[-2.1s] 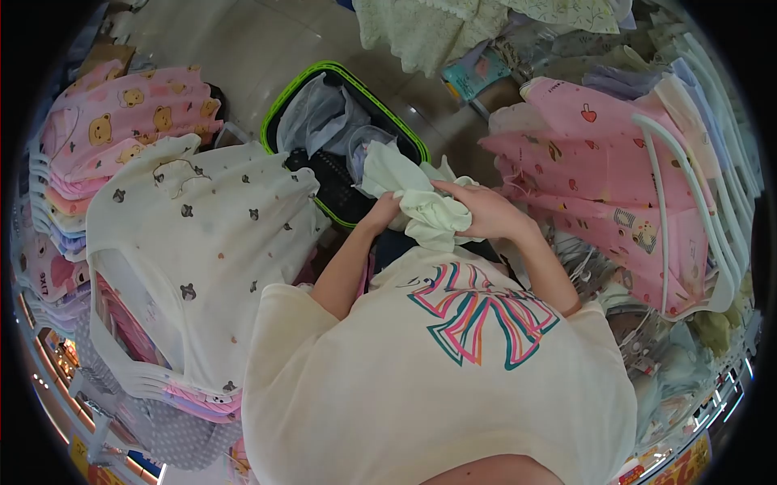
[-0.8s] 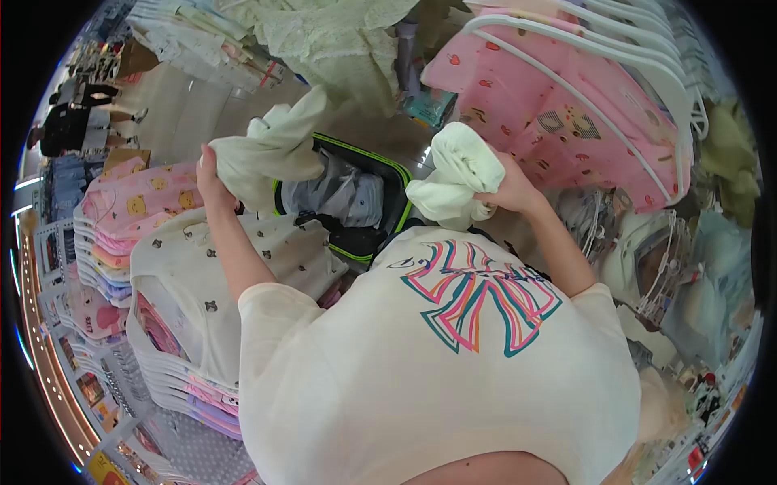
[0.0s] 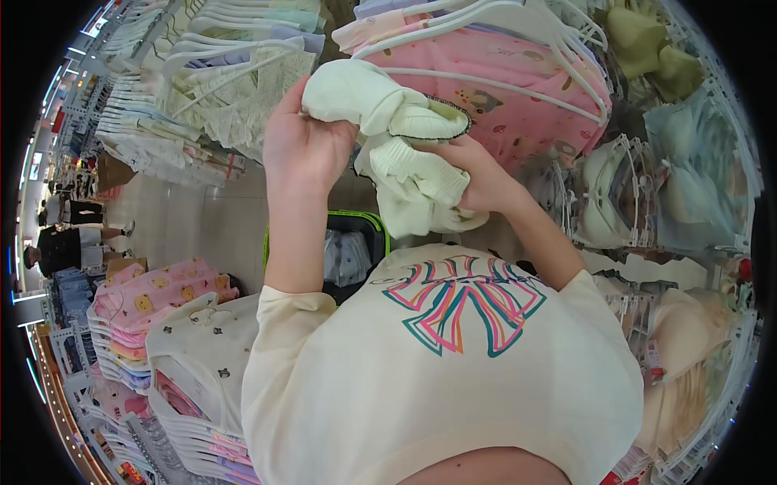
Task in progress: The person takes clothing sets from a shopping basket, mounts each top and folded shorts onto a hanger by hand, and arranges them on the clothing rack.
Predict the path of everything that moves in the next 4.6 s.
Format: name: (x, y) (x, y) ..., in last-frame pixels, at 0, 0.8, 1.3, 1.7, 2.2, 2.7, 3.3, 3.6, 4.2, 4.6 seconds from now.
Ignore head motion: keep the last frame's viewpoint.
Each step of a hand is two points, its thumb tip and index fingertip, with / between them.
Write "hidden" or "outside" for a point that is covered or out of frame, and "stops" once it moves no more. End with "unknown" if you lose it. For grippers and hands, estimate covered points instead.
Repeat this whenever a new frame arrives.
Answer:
pale green top with black trim: (370, 101) (365, 162) (385, 209) (381, 194) (371, 184) (404, 164) (426, 137) (384, 116) (422, 181) (440, 179)
pale green shorts: (419, 188) (505, 146) (451, 168) (449, 168) (444, 171) (471, 180) (504, 126) (473, 131) (450, 123) (485, 152)
left hand: (299, 82)/(326, 66) (280, 145)/(294, 122) (410, 193)/(410, 149) (357, 186)/(355, 172) (364, 147)/(367, 139) (384, 140)/(383, 115) (382, 99)/(391, 90) (347, 45)/(365, 42) (414, 139)/(417, 122) (422, 146)/(420, 142)
right hand: (423, 184)/(406, 156) (500, 141)/(490, 111) (454, 174)/(439, 138) (455, 179)/(432, 149) (453, 192)/(430, 157) (481, 197)/(450, 162) (496, 131)/(482, 77) (473, 134)/(450, 93) (455, 136)/(423, 97) (492, 162)/(467, 132)

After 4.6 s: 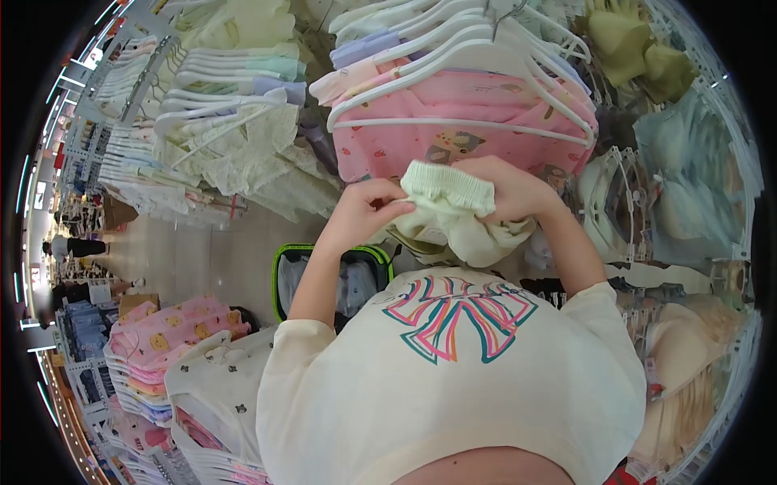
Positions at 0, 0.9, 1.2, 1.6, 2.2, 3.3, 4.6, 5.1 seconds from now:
pale green top with black trim: (421, 236) (323, 196) (314, 205) (322, 223) (356, 211) (363, 206) (369, 202) (388, 205)
pale green shorts: (461, 209) (519, 148) (528, 151) (529, 198) (515, 192) (486, 216) (481, 217) (522, 186)
white plastic hanger: (480, 63) (469, 57) (475, 58) (472, 122) (416, 100) (329, 113) (386, 102) (384, 87)
left hand: (403, 203)/(402, 197) (283, 164)/(290, 145) (281, 165)/(282, 152) (293, 172)/(287, 160) (346, 144)/(329, 129) (253, 156)/(249, 151) (321, 145)/(312, 125) (301, 137)/(297, 114)
right hand: (469, 216)/(442, 190) (543, 125)/(536, 92) (559, 128)/(558, 95) (547, 176)/(547, 152) (522, 183)/(520, 144) (501, 194)/(477, 177) (503, 189)/(462, 174) (531, 156)/(517, 124)

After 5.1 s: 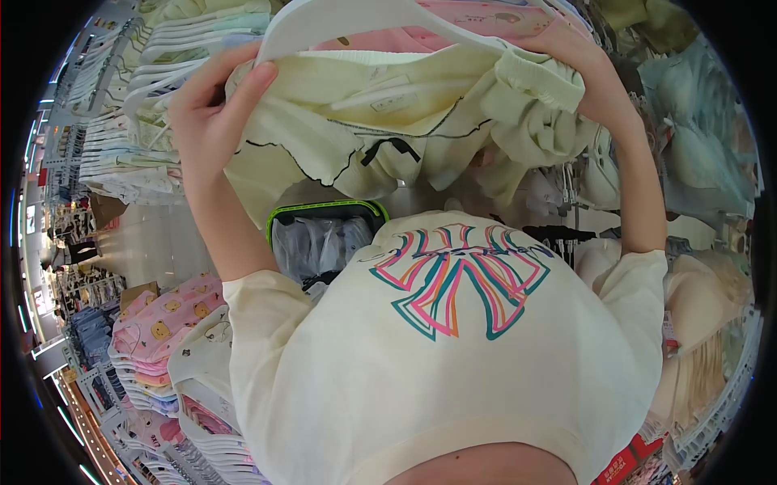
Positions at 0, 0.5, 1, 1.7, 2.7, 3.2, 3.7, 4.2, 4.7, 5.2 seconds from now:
pale green top with black trim: (376, 133) (367, 126) (360, 125) (365, 118) (366, 129) (371, 119) (439, 118) (444, 111) (438, 105) (438, 105)
pale green shorts: (532, 112) (511, 97) (514, 87) (541, 85) (527, 84) (539, 85) (600, 124) (593, 114) (513, 129) (484, 126)
white plastic hanger: (364, 18) (361, 20) (354, 7) (302, 7) (314, 16) outside outside outside (455, 55) (455, 55)
left hand: (267, 65)/(261, 43) (271, 76)/(267, 48) (246, 84)/(242, 82) (219, 102)/(225, 86) (236, 108)/(230, 99) (232, 117)/(234, 106) (315, 42)/(319, 41) (329, 50)/(327, 43) (499, 124)/(485, 73) (393, 100)/(379, 46)
right hand: (539, 79)/(521, 43) (510, 57)/(495, 22) (526, 49)/(509, 13) (554, 60)/(552, 36) (535, 47)/(522, 12) (552, 62)/(548, 25) (611, 98)/(611, 71) (612, 97)/(622, 73) (510, 101)/(500, 65) (496, 116)/(471, 73)

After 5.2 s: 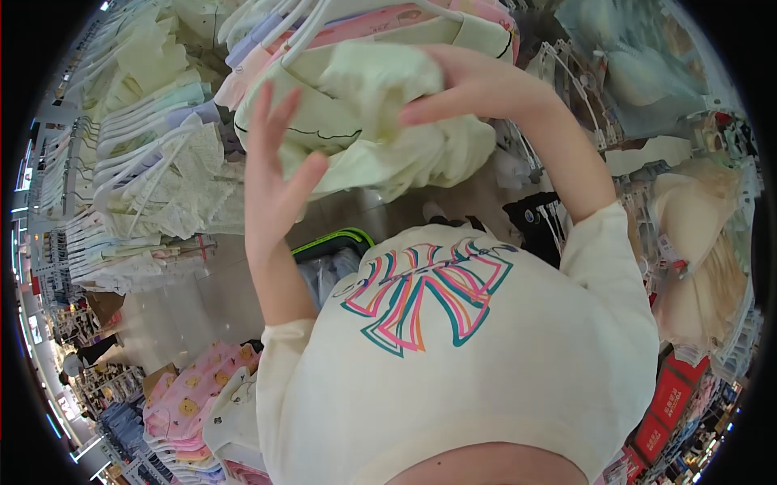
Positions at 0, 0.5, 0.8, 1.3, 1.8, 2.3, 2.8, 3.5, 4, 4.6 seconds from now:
pale green shorts: (401, 127) (334, 166) (345, 151) (372, 164) (370, 185) (363, 182) (371, 170) (376, 194) (354, 195) (351, 195)
left hand: (314, 134)/(289, 90) (243, 141)/(247, 125) (247, 150)/(254, 136) (295, 237)/(302, 225) (290, 226)/(272, 221) (269, 206)/(264, 197) (276, 210)/(289, 190) (363, 194)/(367, 198) (341, 185)/(355, 179) (338, 191)/(352, 180)
right hand: (406, 115)/(375, 83) (420, 143)/(417, 119) (426, 112)/(416, 97) (453, 111)/(453, 105) (469, 139)/(472, 122) (444, 118)/(445, 106) (443, 138)/(456, 117) (389, 168)/(403, 159) (377, 200)/(374, 190) (387, 213)/(377, 198)

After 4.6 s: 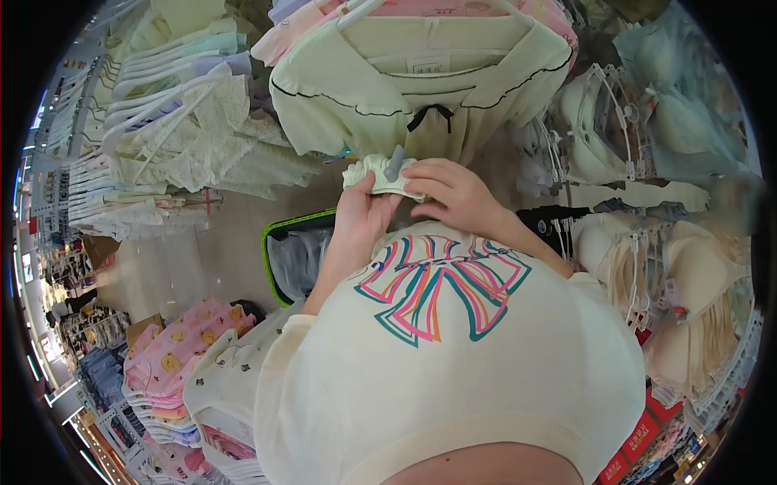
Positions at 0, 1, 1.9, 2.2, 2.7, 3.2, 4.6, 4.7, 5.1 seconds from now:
pale green shorts: (382, 176) (455, 173) (466, 132) (513, 71) (480, 150) (432, 91) (470, 46) (471, 44) (446, 39)
left hand: (368, 169)/(384, 161) (466, 200)/(454, 174) (403, 175)/(405, 162) (431, 159)/(436, 138) (470, 140)/(481, 88) (441, 128)/(440, 119) (413, 34)/(405, 19) (414, 30)/(407, 14) (401, 59)/(395, 45)
right hand: (418, 203)/(412, 185) (465, 193)/(456, 138) (507, 112)/(483, 92) (599, 73)/(551, 17) (495, 158)/(490, 111) (465, 99)/(456, 71) (515, 19)/outside (521, 17)/outside (488, 13)/outside

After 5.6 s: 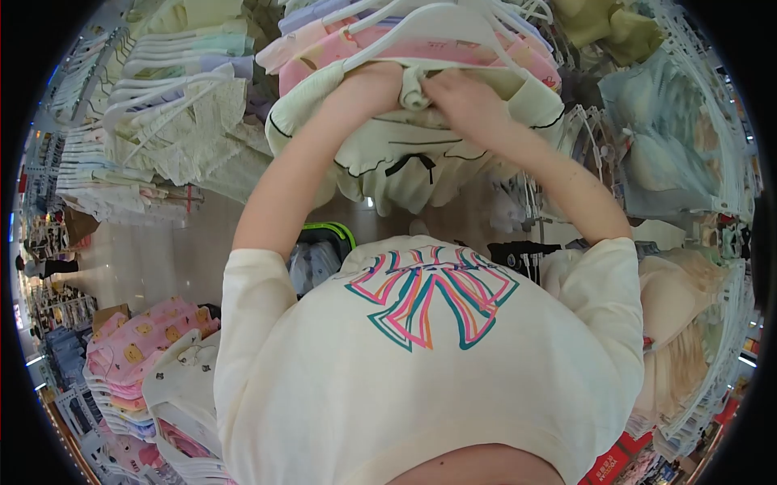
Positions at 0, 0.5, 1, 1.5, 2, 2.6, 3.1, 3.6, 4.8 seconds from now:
pale green top with black trim: (410, 148) (410, 148) (410, 148) (420, 151) (425, 147) (428, 156) (440, 145) (416, 139) (416, 139)
pale green shorts: (415, 97) (430, 112) (442, 126) (451, 122) (449, 122) (452, 126) (448, 116) (421, 103) (422, 98)
left hand: (404, 98)/(403, 85) (429, 110)/(425, 92) (443, 121)/(427, 101) (437, 116)/(419, 103) (432, 114)/(417, 115) (429, 106)/(412, 118) (428, 133)/(395, 117) (387, 87)/(366, 95) (403, 116)/(391, 91)
right hand: (436, 103)/(421, 88) (434, 99)/(427, 83) (443, 109)/(430, 89) (428, 91)/(425, 91) (422, 76)/(415, 74) (448, 102)/(440, 82) (449, 87)/(465, 78) (460, 99)/(465, 90) (458, 102)/(456, 87)

